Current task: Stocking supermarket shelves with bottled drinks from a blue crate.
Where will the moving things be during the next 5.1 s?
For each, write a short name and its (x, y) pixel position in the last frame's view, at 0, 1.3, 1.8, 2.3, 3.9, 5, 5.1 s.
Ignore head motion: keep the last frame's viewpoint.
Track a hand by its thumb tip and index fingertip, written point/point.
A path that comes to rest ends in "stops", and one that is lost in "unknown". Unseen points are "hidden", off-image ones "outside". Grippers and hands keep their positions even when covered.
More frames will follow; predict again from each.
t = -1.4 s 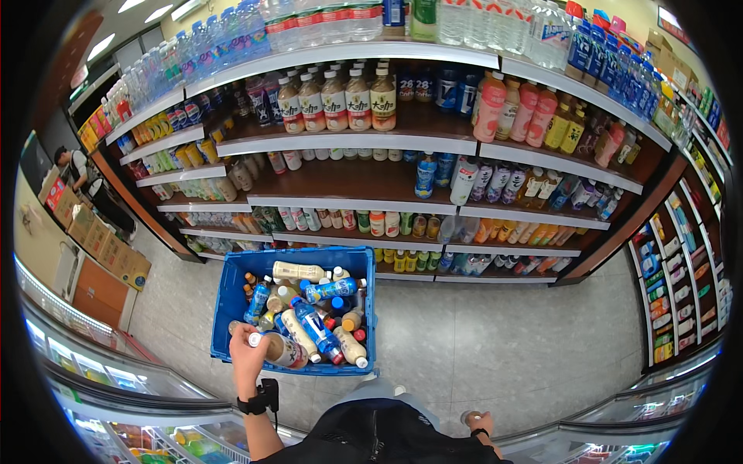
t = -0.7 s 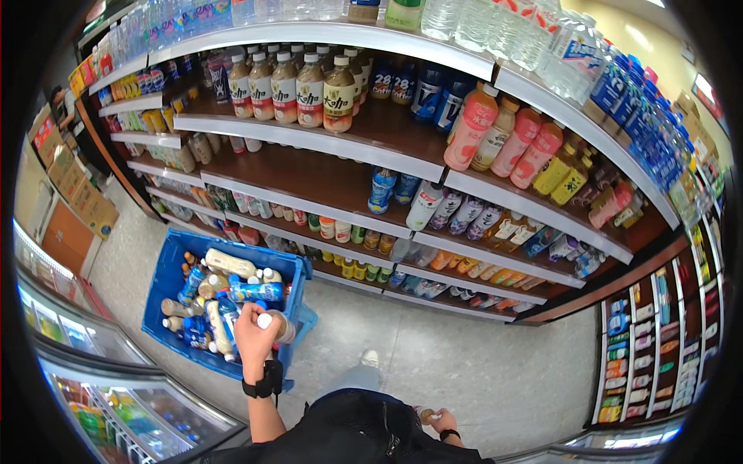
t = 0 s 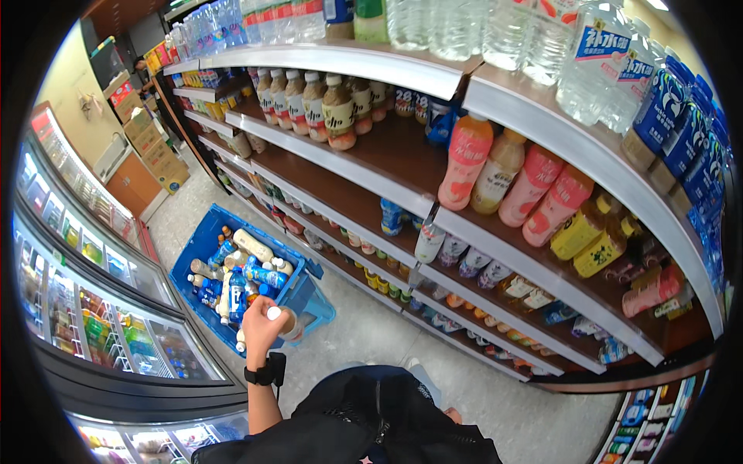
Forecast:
milk coffee bottle with white and red label: (287, 324) (279, 267) (233, 122) (244, 96) (252, 87) stops
milk coffee bottle with white and red label: hidden (477, 357) (450, 351) hidden hidden (237, 140) (222, 127)
left hand: (284, 310)/(273, 305) (256, 250)/(248, 253) (226, 97)/(218, 99) (235, 78)/(235, 74) (233, 109)/(241, 105) (244, 152)/(229, 139) (235, 132)/(217, 126)
right hand: (434, 411)/(445, 412) (471, 357)/(480, 355) (447, 350)/(460, 350) (416, 322)/(427, 322) (389, 293)/(402, 287) (323, 125)/(326, 125) (349, 135)/(352, 133)

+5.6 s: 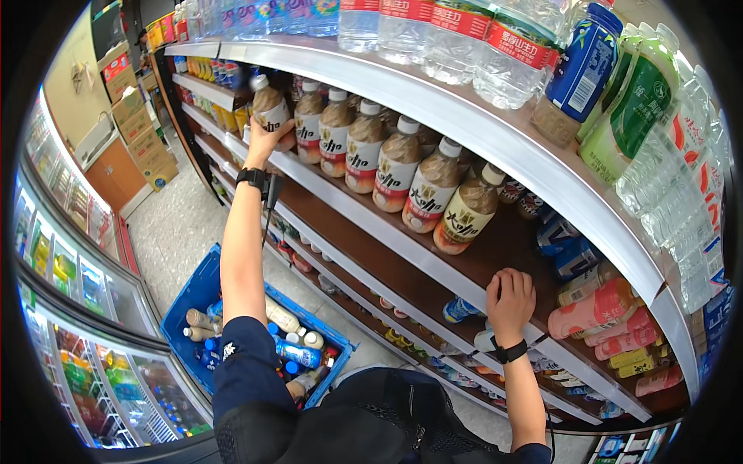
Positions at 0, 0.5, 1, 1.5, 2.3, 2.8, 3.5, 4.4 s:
milk coffee bottle with white and red label: (272, 113) (288, 107) (290, 108) (290, 97) stops
left hand: (290, 119)/(270, 103) (294, 101)/(288, 97) (274, 99)/(288, 98) (303, 105)/(278, 101) (345, 122)/(322, 105) unknown
right hand: (496, 276)/(500, 275) (496, 268)/(500, 264) (499, 269)/(502, 264) (460, 251)/(490, 225) (446, 224)/(469, 212) (448, 223)/(471, 214) (452, 234)/(493, 211) (477, 229)/(491, 218)

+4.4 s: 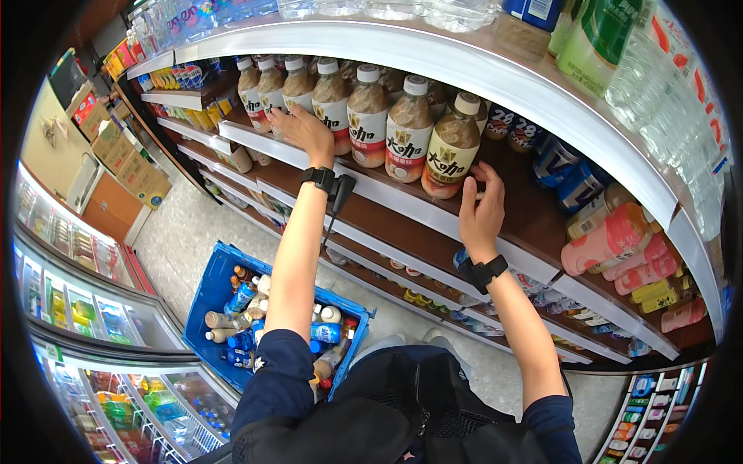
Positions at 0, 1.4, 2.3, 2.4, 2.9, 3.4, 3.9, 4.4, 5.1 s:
left hand: (293, 101)/(272, 106) (307, 99)/(284, 103) (347, 121)/(315, 109) (378, 140)/(340, 119) (507, 203)/(498, 168) (553, 232)/(553, 211) (618, 361)/(623, 346) (631, 375)/(626, 357) (594, 372)/(598, 357)
right hand: (469, 176)/(482, 162) (473, 177)/(484, 166) (489, 190)/(503, 176) (507, 218)/(531, 193) unknown

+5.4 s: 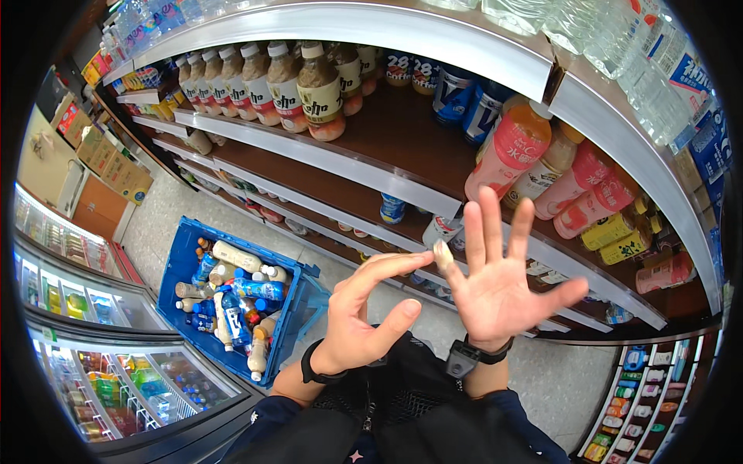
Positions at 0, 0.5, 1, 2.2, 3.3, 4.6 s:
left hand: (418, 303)/(419, 255) (429, 305)/(431, 277) (394, 348)/(407, 314) (359, 366)/(360, 338) (340, 317)/(336, 310) (343, 309)/(338, 304)
right hand: (578, 323)/(519, 227) (531, 265)/(467, 218) (517, 273)/(419, 225) (474, 297)/(384, 281) (359, 325)/(357, 323) (351, 323)/(355, 313)

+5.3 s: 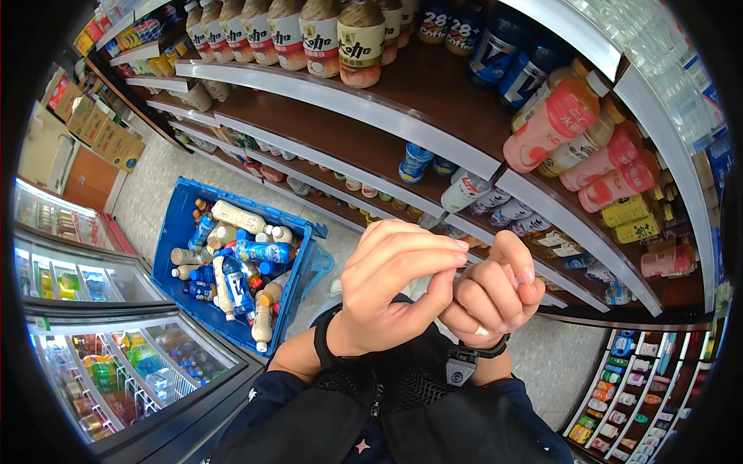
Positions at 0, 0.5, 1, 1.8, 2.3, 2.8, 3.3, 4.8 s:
left hand: (442, 259)/(454, 252) (424, 249)/(445, 232) (413, 238)/(422, 248) (425, 284)/(420, 260) (433, 281)/(420, 258) (437, 289)/(417, 261) (432, 281)/(419, 262) (428, 262)/(416, 248)
right hand: (535, 285)/(531, 276) (522, 287)/(514, 279) (516, 279)/(495, 280) (420, 263)/(420, 257) (418, 265)/(425, 262) (424, 270)/(419, 277) (427, 269)/(421, 281) (428, 248)/(416, 262)

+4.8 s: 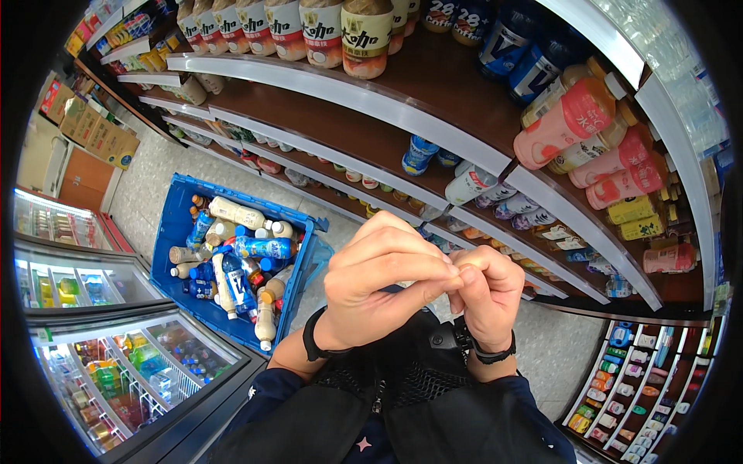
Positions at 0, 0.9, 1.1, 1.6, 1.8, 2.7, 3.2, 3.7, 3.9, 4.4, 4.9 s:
left hand: (455, 280)/(445, 268) (463, 272)/(459, 257) (463, 270)/(461, 256) (465, 275)/(462, 261) (463, 275)/(456, 258) (446, 299)/(443, 285) (454, 295)/(448, 283) (462, 294)/(463, 276) (466, 293)/(466, 275) (373, 248)/(369, 233) (274, 290)/(266, 288)
right hand: (456, 267)/(442, 279) (462, 258)/(448, 269) (466, 258)/(448, 272) (470, 262)/(450, 277) (462, 264)/(448, 273) (443, 291)/(452, 300) (455, 284)/(454, 300) (466, 282)/(459, 299) (471, 278)/(464, 297) (469, 282)/(463, 296) (399, 300)/(395, 302)

